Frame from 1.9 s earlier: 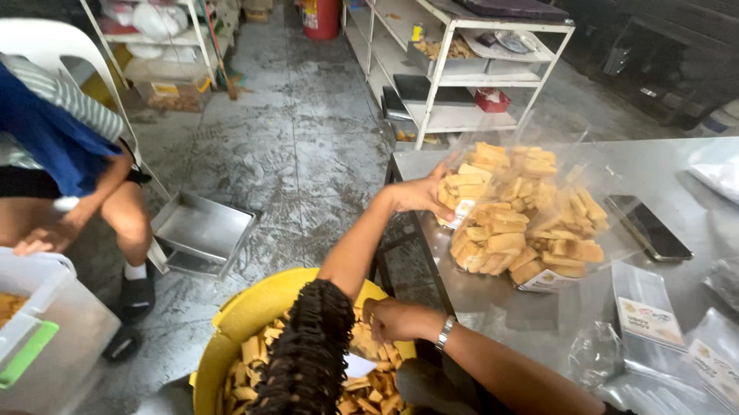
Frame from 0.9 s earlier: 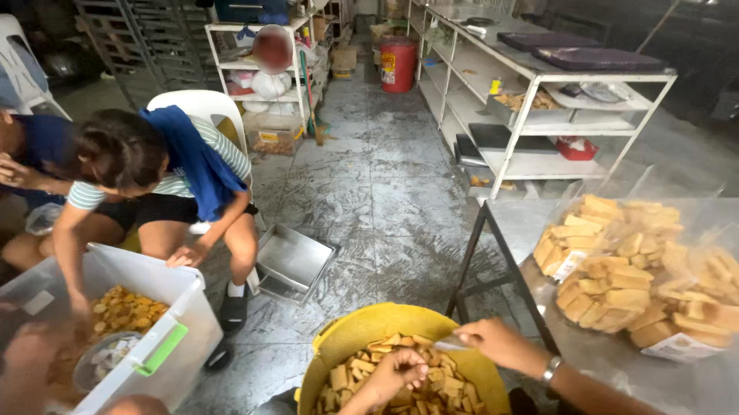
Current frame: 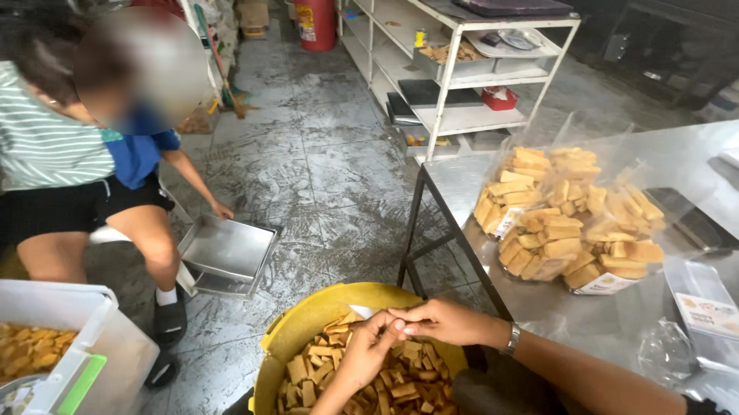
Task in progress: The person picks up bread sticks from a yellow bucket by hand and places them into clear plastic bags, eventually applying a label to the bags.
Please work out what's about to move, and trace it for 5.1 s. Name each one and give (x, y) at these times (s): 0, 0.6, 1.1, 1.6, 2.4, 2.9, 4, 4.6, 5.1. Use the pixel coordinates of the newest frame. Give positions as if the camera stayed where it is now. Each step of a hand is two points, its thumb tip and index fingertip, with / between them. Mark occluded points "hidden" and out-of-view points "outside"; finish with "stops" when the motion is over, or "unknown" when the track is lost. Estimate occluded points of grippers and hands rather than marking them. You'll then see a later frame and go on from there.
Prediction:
clear plastic bag with white label: (375, 319) (401, 338) (382, 326) (398, 334) (386, 309) (391, 309) (379, 339) (379, 350) (372, 345)
left hand: (400, 322)/(403, 328) (388, 329)/(393, 338) (388, 333)/(394, 342) (405, 348)/(393, 347) (394, 373)/(405, 346) (400, 309)/(397, 286) (403, 335)/(399, 314) (424, 333)/(424, 319) (420, 330)/(421, 326)
right hand: (406, 332)/(389, 313) (407, 341)/(383, 306) (400, 351)/(379, 316) (405, 335)/(395, 322) (418, 322)/(388, 314) (402, 371)/(387, 364) (409, 289)/(398, 289) (399, 298)/(378, 293) (394, 304)/(372, 299)

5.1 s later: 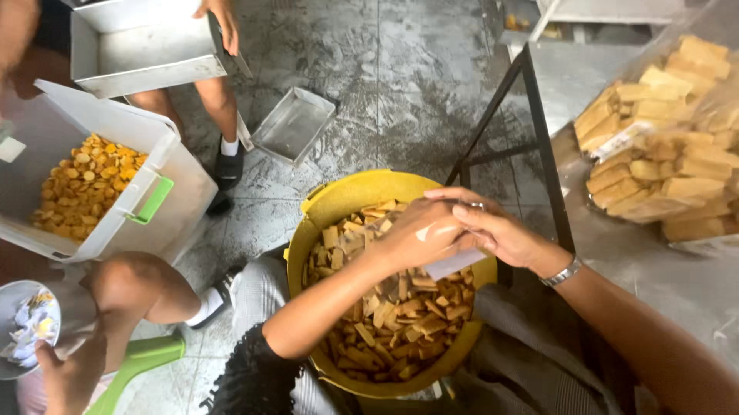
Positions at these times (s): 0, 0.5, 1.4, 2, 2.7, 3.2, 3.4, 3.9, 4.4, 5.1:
clear plastic bag with white label: (421, 242) (448, 186) (443, 195) (440, 198) (439, 202) (439, 203) (438, 201) (440, 205) (436, 204) (444, 171)
left hand: (479, 241)/(480, 236) (355, 184)/(359, 184) (419, 234)/(425, 221) (436, 229)/(433, 212) (455, 242)/(451, 223) (456, 253)/(458, 232) (455, 254)/(452, 233) (460, 256)/(453, 238) (461, 272)/(451, 251) (469, 280)/(466, 262)
right hand: (457, 207)/(432, 197) (514, 160)/(486, 157) (515, 159)/(473, 159) (515, 159)/(473, 160) (509, 161)/(466, 166) (511, 161)/(467, 167) (508, 161)/(465, 167) (509, 160)/(465, 168) (506, 161)/(463, 168) (533, 149)/(477, 156)

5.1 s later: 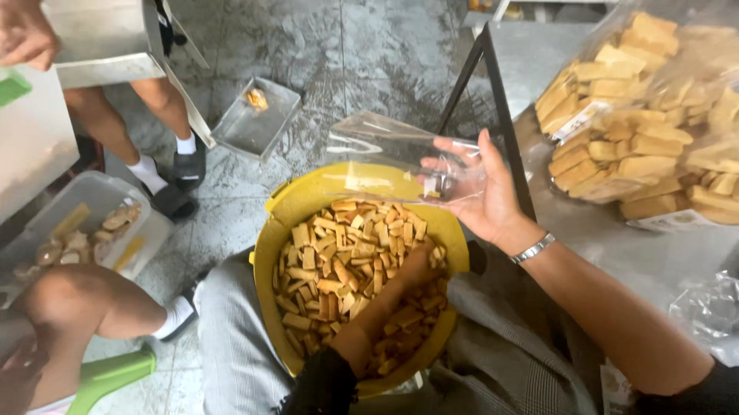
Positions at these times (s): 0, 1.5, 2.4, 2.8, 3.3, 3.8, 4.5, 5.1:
clear plastic bag with white label: (404, 161) (374, 202) (405, 180) (396, 190) (407, 165) (406, 175) (406, 182) (404, 189)
handful of bread sticks: hidden (412, 199) (438, 191) (450, 204) (441, 190) (438, 192) (439, 196) (441, 199)
left hand: (445, 267)/(440, 249) (412, 219)/(420, 185) (428, 210)/(446, 178) (445, 224)/(464, 182) (375, 201)/(381, 192) (384, 223)/(389, 202) (383, 216)/(385, 200) (413, 214)/(416, 203)
right hand: (489, 133)/(436, 143) (458, 150)/(411, 154) (487, 146)/(442, 137) (491, 146)/(445, 136) (508, 139)/(458, 128) (501, 137)/(447, 129) (501, 141)/(445, 134) (502, 144)/(444, 139)

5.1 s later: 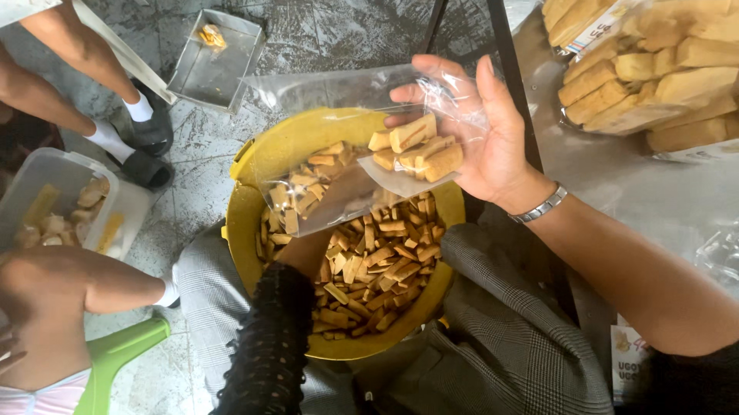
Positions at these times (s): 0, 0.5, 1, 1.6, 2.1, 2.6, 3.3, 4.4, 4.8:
handful of bread sticks: (418, 148) (414, 146) (410, 145) (410, 147) (412, 147) (415, 145) (433, 133) (422, 144) (416, 147)
left hand: (403, 158)/(406, 145) (398, 160)/(409, 150) (404, 142)/(411, 132) (404, 143)/(410, 133) unknown
right hand: (493, 62)/(417, 64) (487, 59)/(411, 63) (486, 57)/(408, 61) (485, 57)/(409, 60) (487, 56)/(408, 61) (489, 53)/(412, 61) (506, 48)/(421, 57) (496, 52)/(420, 63) (487, 52)/(412, 67)

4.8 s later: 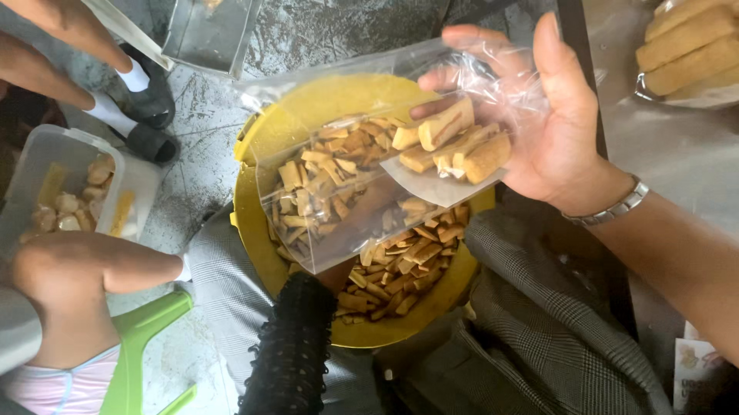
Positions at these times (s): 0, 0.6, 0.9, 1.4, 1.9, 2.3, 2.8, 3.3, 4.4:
clear plastic bag with white label: (387, 144) (416, 103) (424, 101) (425, 93) (418, 99) (429, 88) (431, 80) (419, 101) (386, 143)
handful of bread sticks: (453, 141) (460, 130) (455, 136) (456, 123) (457, 124) (457, 123) (461, 117) (444, 119) (447, 165)
handful of bread sticks: hidden (314, 118) (251, 159) (238, 107) (249, 108) (242, 135) (178, 121) (265, 129) (412, 146)
left hand: (423, 150)/(422, 132) (325, 150)/(326, 112) (260, 190)/(254, 124) (259, 159)/(271, 85) (263, 152)/(267, 71) (236, 167)/(250, 92) (213, 168)/(209, 88) (279, 178)/(310, 103) (367, 198)/(420, 80)
right hand: (558, 18)/(452, 38) (564, 24)/(470, 35) (550, 33)/(466, 43) (564, 30)/(481, 46) (567, 42)/(487, 38) (581, 40)/(492, 37) (591, 39)/(504, 37) (572, 47)/(487, 38) (536, 31)/(437, 38)

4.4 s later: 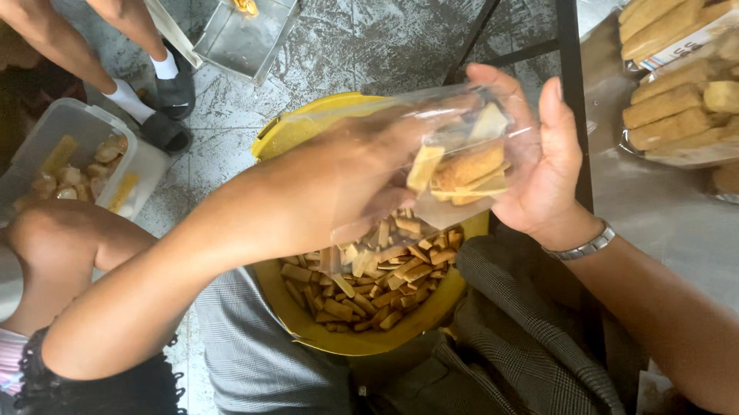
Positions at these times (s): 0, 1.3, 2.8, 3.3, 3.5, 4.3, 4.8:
clear plastic bag with white label: (427, 156) (424, 164) (434, 161) (453, 115) (455, 104) stops
handful of bread sticks: (471, 184) (471, 187) (483, 181) (492, 151) (496, 142) stops
handful of bread sticks: (458, 156) (455, 173) (466, 166) (475, 118) (481, 108) stops
left hand: (408, 197)/(476, 103) (417, 194)/(464, 154) (406, 184)/(459, 145) (373, 159)/(381, 148) (409, 202)/(408, 180) (416, 213)/(410, 182) (415, 215)/(409, 202)
right hand: (561, 83)/(476, 77) (529, 100)/(456, 86) (543, 86)/(471, 91) (572, 68)/(498, 57) (581, 60)/(502, 49) (574, 53)/(498, 46) (575, 52)/(497, 47)

